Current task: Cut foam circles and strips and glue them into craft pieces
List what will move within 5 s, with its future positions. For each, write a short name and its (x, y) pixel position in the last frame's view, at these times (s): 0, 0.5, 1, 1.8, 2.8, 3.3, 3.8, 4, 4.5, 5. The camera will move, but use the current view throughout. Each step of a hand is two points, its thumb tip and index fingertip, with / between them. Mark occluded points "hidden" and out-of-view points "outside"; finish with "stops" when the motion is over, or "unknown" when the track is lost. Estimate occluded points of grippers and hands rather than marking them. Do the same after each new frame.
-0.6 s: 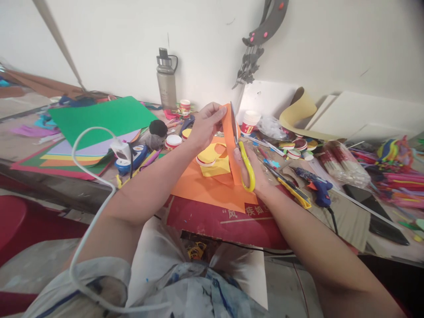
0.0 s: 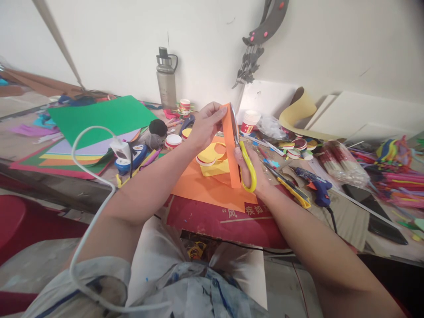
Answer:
yellow and red handled scissors: (243, 152) (243, 152) (244, 152) (244, 152) (247, 143) (221, 171) (211, 185) (217, 184) stops
narrow orange foam strip: (231, 146) (232, 148) (233, 150) (232, 153) (214, 131) (176, 116) (189, 123) (201, 130) (221, 129) (224, 125)
orange foam strip: hidden hidden hidden (242, 118) (270, 146) (270, 146) (270, 146) (270, 146) (270, 146) hidden
left hand: (229, 101)/(220, 113) (234, 105)/(222, 117) (236, 106)/(223, 117) (237, 107)/(222, 119) (209, 96)/(204, 108) (153, 87)/(160, 92) (175, 83)/(178, 95) (188, 92)/(190, 100) (217, 97)/(222, 110) (237, 125)/(233, 129)
right hand: (233, 146)/(237, 158) (233, 146)/(237, 157) (235, 145)/(236, 157) (236, 143)/(237, 158) (231, 141)/(235, 143) (219, 173)/(218, 165) (215, 187)/(214, 182) (218, 160)/(222, 149) (228, 150)/(231, 157) (233, 143)/(241, 132)

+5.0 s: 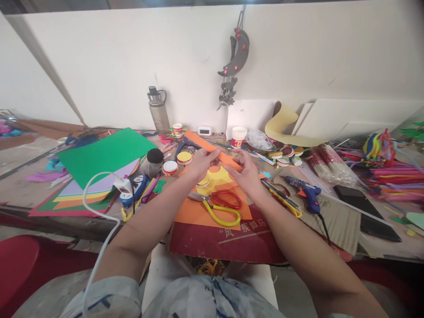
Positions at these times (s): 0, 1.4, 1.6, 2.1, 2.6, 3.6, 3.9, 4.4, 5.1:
narrow orange foam strip: (213, 150) (221, 156) (226, 160) (226, 157) (229, 155) (230, 158) (235, 159) stops
left hand: (225, 149)/(222, 153) (225, 163)/(224, 148) (229, 170)/(229, 162) (234, 164)/(231, 156) (232, 161)/(229, 159) (229, 165)/(225, 157) (229, 165)/(229, 159) (232, 165)/(227, 166) (231, 165)/(226, 168)
right hand: (224, 166)/(229, 153) (233, 160)/(231, 163) (230, 162)/(228, 165) (232, 158)/(232, 161) (236, 157)/(238, 159) (232, 160)/(237, 163) (228, 163)/(239, 153) (230, 159)/(242, 151) (234, 156)/(243, 151)

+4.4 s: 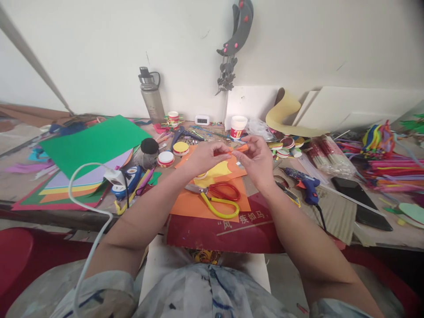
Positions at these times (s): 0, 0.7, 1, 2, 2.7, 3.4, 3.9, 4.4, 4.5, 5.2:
right hand: (230, 150)/(242, 142) (233, 146)/(243, 142) (235, 146)/(245, 142) (238, 144)/(238, 141) (234, 150)/(240, 159) (239, 144)/(244, 154) (237, 145)/(244, 156) (231, 149)/(238, 159) (231, 149)/(237, 158) (232, 149)/(244, 161)

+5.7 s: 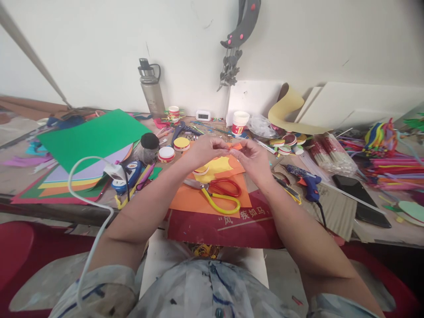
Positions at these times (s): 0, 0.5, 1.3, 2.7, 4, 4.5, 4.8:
narrow orange foam strip: (234, 147) (240, 146) (244, 146) (242, 145) (248, 148) stops

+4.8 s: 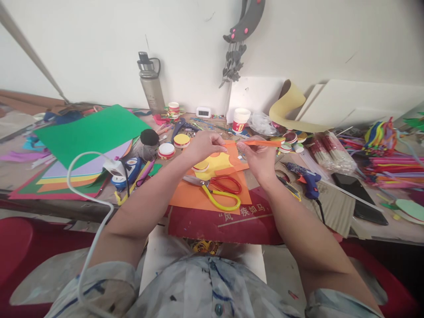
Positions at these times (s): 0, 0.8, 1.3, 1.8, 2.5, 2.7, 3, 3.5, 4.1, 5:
narrow orange foam strip: (250, 143) (247, 143) (243, 138) (250, 143) (256, 140) (255, 140) (250, 145) (260, 136) (266, 134) (265, 136)
left hand: (226, 152)/(221, 150) (224, 150)/(223, 155) (220, 146)/(217, 150) (227, 154)/(223, 155) (226, 148)/(222, 155) (227, 152)/(222, 156) (229, 152)/(224, 159) (222, 150)/(219, 157) (228, 154)/(223, 153) (229, 155)/(226, 154)
right hand: (237, 142)/(240, 146) (234, 143)/(237, 147) (256, 128)/(256, 137) (231, 142)/(234, 146) (244, 135)/(244, 141) (241, 137)/(243, 143) (233, 143)/(236, 147) (251, 130)/(252, 135) (238, 139)/(242, 148) (235, 142)/(238, 149)

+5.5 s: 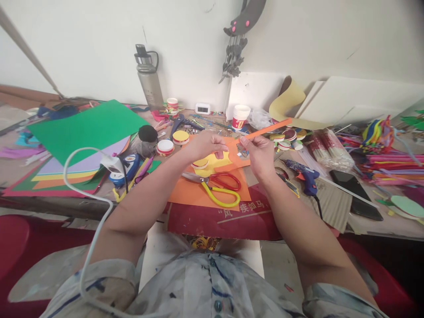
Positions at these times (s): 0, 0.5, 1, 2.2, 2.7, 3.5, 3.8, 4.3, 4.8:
narrow orange foam strip: (257, 133) (245, 133) (230, 124) (204, 128) (207, 129) (204, 140) (206, 139) (206, 136) (219, 131)
orange foam strip: (242, 163) (242, 163) (242, 163) (242, 163) (242, 163) (232, 164) (239, 145) (238, 148) (230, 150)
left hand: (229, 150)/(222, 156) (215, 146)/(211, 152) (208, 120)/(202, 125) (196, 112)/(202, 112) (209, 122)/(215, 122) (215, 135)/(212, 139) (215, 139)/(212, 144) (211, 142)/(208, 142) (227, 132)/(222, 141)
right hand: (238, 135)/(241, 145) (262, 121)/(260, 135) (259, 123)/(258, 135) (220, 147)/(226, 155) (221, 148)/(226, 154) (242, 167)/(241, 163) (243, 151)/(246, 155) (234, 143)/(231, 143) (224, 145)/(225, 142)

